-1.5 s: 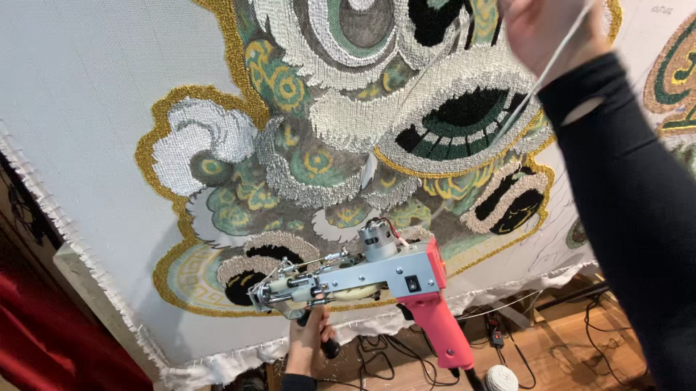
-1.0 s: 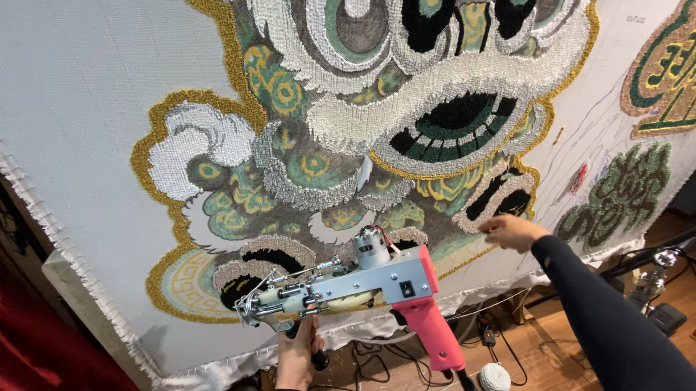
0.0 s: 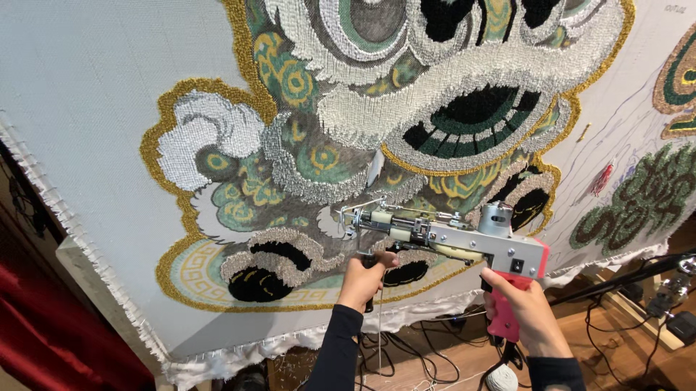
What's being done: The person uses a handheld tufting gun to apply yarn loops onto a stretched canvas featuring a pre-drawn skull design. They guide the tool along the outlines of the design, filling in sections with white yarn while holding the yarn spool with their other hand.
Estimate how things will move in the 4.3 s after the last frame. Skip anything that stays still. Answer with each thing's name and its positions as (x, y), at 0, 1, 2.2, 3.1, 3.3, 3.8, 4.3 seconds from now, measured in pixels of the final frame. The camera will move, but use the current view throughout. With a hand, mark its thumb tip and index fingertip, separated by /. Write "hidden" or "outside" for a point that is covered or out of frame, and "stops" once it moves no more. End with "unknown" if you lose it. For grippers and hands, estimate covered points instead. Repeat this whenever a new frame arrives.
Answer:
pink and silver tufting gun: (462, 241) (477, 240) (467, 235) (433, 236) stops
white yarn strand: (381, 326) (395, 309) (386, 304) (374, 302) (375, 304) (379, 301) (382, 295)
left hand: (390, 255)/(394, 258) (407, 239)/(404, 245) (402, 232)/(395, 242) (383, 219)/(384, 224) (385, 222)/(384, 227) (385, 218)/(375, 226) (383, 212)/(381, 220)
right hand: (487, 273)/(489, 280) (490, 274)/(493, 280) (472, 268)/(476, 274) (427, 267)/(430, 270) (432, 267)/(435, 272) (432, 268)/(434, 272) (430, 267)/(430, 268)

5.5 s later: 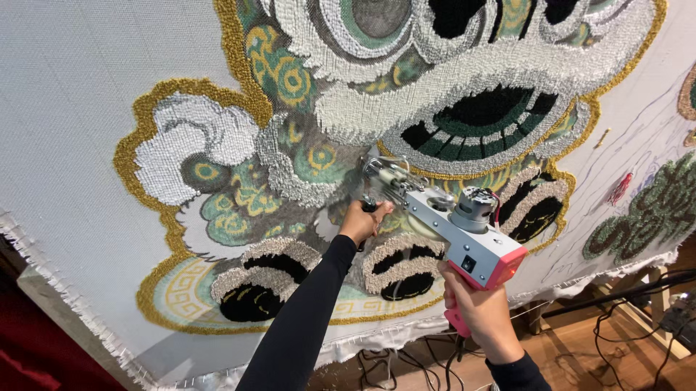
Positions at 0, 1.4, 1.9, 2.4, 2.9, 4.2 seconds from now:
pink and silver tufting gun: (449, 228) (504, 258) (483, 254) (477, 249) (445, 241) (448, 230)
white yarn strand: (405, 293) (404, 317) (389, 317) (392, 315) (378, 310) (389, 296)
left hand: (387, 204)/(378, 213) (427, 238)/(429, 240) (412, 247)/(414, 250) (410, 240)/(408, 245) (392, 227)/(390, 230) (391, 215)/(390, 214)
right hand: (444, 270)/(445, 272) (514, 310)/(499, 303) (492, 303)/(480, 301) (483, 296)/(471, 295) (445, 284)/(446, 287) (443, 274)/(443, 278)

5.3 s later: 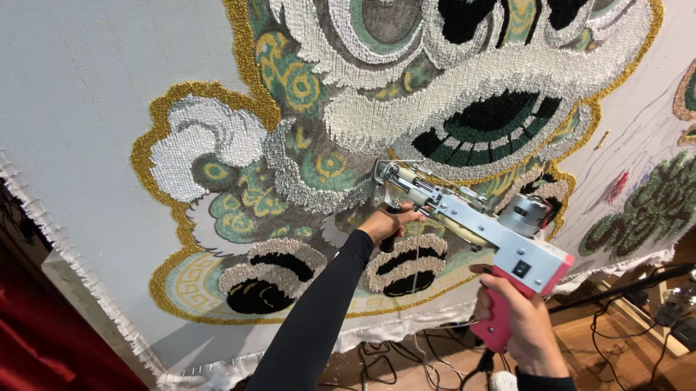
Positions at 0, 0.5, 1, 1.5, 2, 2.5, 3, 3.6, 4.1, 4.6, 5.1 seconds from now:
pink and silver tufting gun: (484, 228) (508, 243) (491, 254) (483, 250) (471, 241) (451, 240) (448, 235) (449, 231) (451, 226) (455, 221) (458, 213)
white yarn strand: (414, 288) (416, 304) (404, 312) (401, 315) (391, 311) (391, 307) (412, 284) (418, 285) (408, 287) (411, 284) (414, 284)
left hand: (419, 213)/(416, 209) (434, 227)/(433, 230) (422, 246)/(422, 249) (416, 247)/(414, 252) (407, 242)/(402, 244) (394, 229)/(386, 236) (385, 214)/(374, 232) (384, 209)/(374, 227) (384, 206)/(374, 222) (386, 202)/(376, 217) (389, 194)/(383, 207)
right hand: (489, 278)/(478, 272) (516, 298)/(500, 291) (500, 304)/(485, 301) (490, 297)/(476, 295) (475, 285)/(465, 285) (449, 282)/(444, 282) (443, 276)/(439, 277) (440, 274)/(438, 276) (445, 269)/(436, 270) (446, 267)/(439, 270) (449, 260)/(448, 262)

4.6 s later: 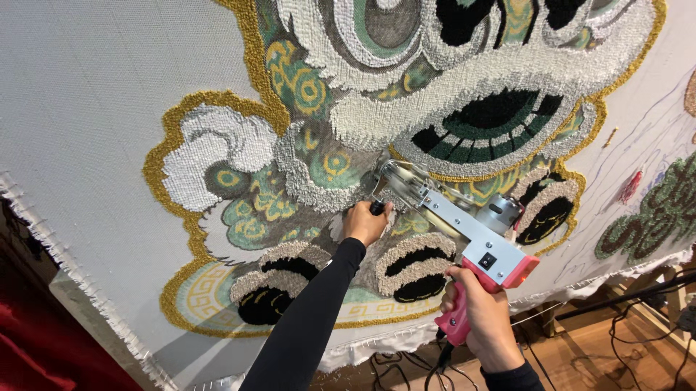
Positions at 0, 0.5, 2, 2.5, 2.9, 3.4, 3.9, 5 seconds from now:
pink and silver tufting gun: (462, 223) (465, 215) (514, 251) (499, 248) (491, 243) (462, 239) (459, 236) (486, 236)
white yarn strand: (419, 288) (422, 287) (428, 314) (419, 317) (412, 315) (406, 308) (420, 288) (422, 296)
left hand: (391, 205)/(381, 221) (395, 197)/(388, 210) (439, 246)/(439, 249) (426, 252)/(425, 255) (419, 247)/(419, 250) (410, 233)/(409, 240) (402, 219)/(397, 226) (421, 221)/(417, 215)
right hand: (454, 270)/(448, 273) (458, 263)/(457, 265) (530, 306)/(512, 298) (515, 301)/(498, 292) (502, 291)/(487, 286) (467, 286)/(461, 282) (461, 280)/(455, 282) (492, 287)/(484, 283)

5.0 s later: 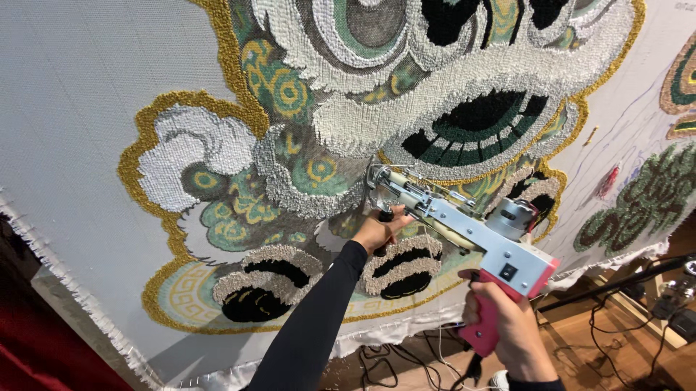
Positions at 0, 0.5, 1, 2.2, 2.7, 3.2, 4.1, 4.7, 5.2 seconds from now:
pink and silver tufting gun: (474, 232) (505, 251) (517, 259) (475, 242) (456, 239) (456, 240) (455, 228) (457, 218) (461, 214)
white yarn strand: (411, 293) (431, 308) (428, 313) (407, 309) (402, 305) (408, 304) (410, 286) (421, 275) (423, 279)
left hand: (411, 218)/(406, 211) (434, 233)/(429, 225) (436, 241)/(436, 239) (410, 238)/(410, 242) (402, 228)/(404, 231) (402, 227)/(402, 228) (398, 211)/(400, 216) (398, 199)/(402, 202) (399, 196)/(400, 195)
right hand: (480, 284)/(472, 281) (517, 309)/(500, 301) (526, 318)/(513, 310) (481, 291)/(468, 288) (462, 283)/(454, 281) (460, 285)/(451, 279) (458, 272)/(453, 273) (458, 262)/(453, 261) (461, 259)/(459, 259)

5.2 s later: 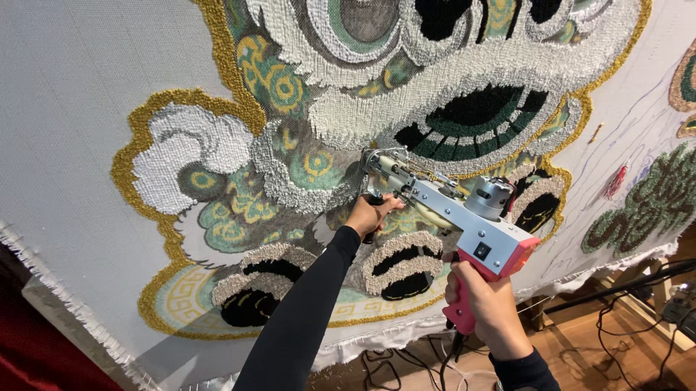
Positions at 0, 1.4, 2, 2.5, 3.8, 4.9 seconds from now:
pink and silver tufting gun: (457, 217) (492, 249) (479, 240) (450, 239) (443, 235) (450, 219)
white yarn strand: (420, 282) (409, 311) (397, 311) (391, 306) (406, 297) (408, 286)
left hand: (396, 199)/(397, 199) (420, 239)/(420, 244) (411, 233)/(411, 240) (400, 224)/(400, 229) (390, 212)/(390, 218) (392, 197)/(393, 206)
right hand: (457, 263)/(455, 262) (507, 306)/(487, 299) (489, 294)/(472, 288) (456, 287)/(451, 284) (441, 282)/(436, 281) (446, 268)/(441, 266)

